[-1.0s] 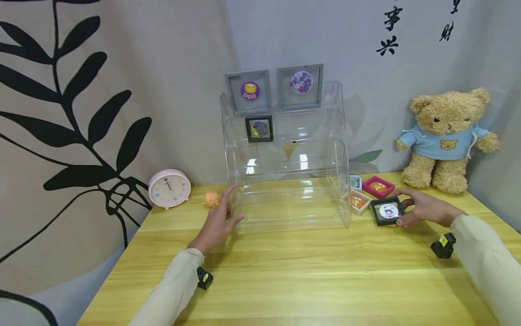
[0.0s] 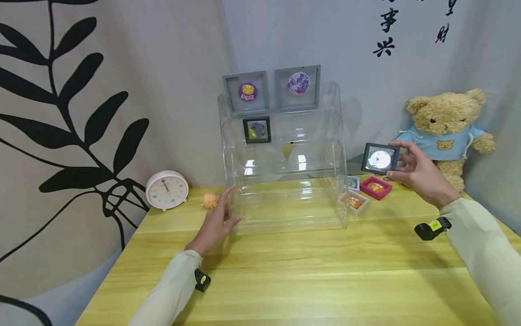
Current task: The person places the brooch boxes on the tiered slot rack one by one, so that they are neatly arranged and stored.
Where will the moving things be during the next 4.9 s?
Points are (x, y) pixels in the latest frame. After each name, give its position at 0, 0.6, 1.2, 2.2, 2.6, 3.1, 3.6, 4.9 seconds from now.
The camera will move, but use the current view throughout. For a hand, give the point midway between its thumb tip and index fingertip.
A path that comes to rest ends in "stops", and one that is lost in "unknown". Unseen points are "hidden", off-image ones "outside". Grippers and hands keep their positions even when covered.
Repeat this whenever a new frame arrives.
black brooch box with white badge: (380, 159) (360, 133) (315, 120) (294, 119) (292, 122) (293, 122) (292, 124) (288, 127)
right hand: (382, 158) (361, 134) (317, 120) (296, 117) (294, 118) (290, 114) (291, 115) (344, 126)

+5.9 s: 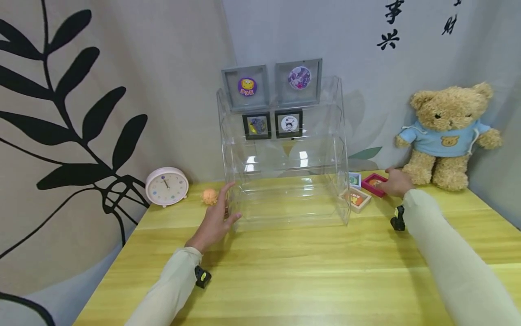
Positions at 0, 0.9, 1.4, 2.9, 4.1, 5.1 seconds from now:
hot pink brooch box: (376, 185) (377, 184) (382, 185) (368, 130) (294, 138) (261, 154)
right hand: (378, 178) (376, 184) (378, 181) (373, 124) (294, 133) (261, 148)

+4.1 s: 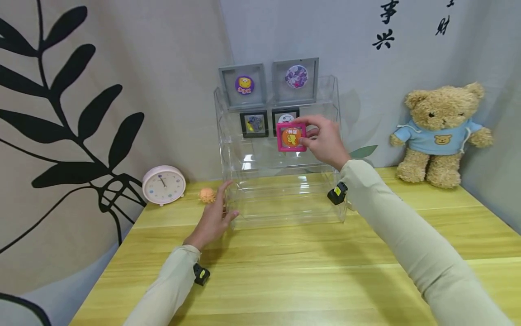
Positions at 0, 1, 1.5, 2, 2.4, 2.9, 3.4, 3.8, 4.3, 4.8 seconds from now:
hot pink brooch box: (291, 137) (259, 152) stops
right hand: (291, 132) (258, 147) (258, 148) (265, 145) (293, 150) (344, 152) (350, 176) (347, 192) (348, 194) (352, 189)

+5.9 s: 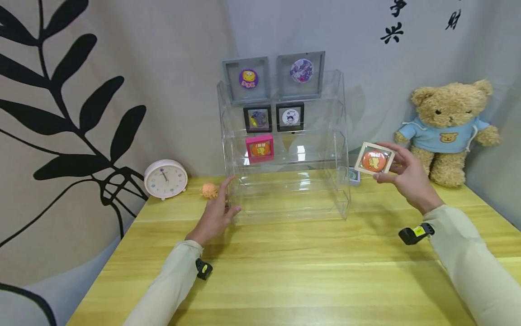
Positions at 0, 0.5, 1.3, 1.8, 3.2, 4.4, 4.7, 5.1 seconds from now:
cream brooch box with orange badge: (374, 160) (346, 140) (295, 137) (291, 143) stops
right hand: (369, 158) (340, 140) (295, 137) (290, 140) (311, 138) (340, 169) (343, 171) (343, 173)

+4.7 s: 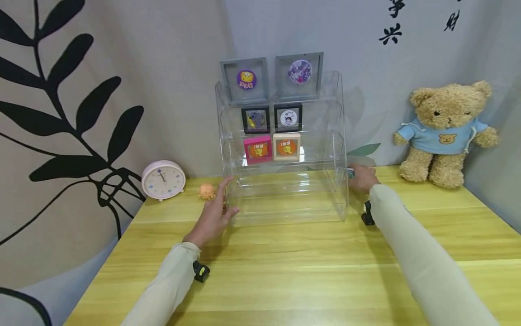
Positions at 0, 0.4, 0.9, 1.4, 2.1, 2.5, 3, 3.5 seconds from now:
pale blue brooch box with green badge: (351, 173) (351, 175) (356, 179) (367, 174) (378, 157) (350, 149) (297, 163) hidden
right hand: (342, 172) (341, 174) (352, 181) (362, 174) (375, 153) (347, 147) (295, 163) unknown

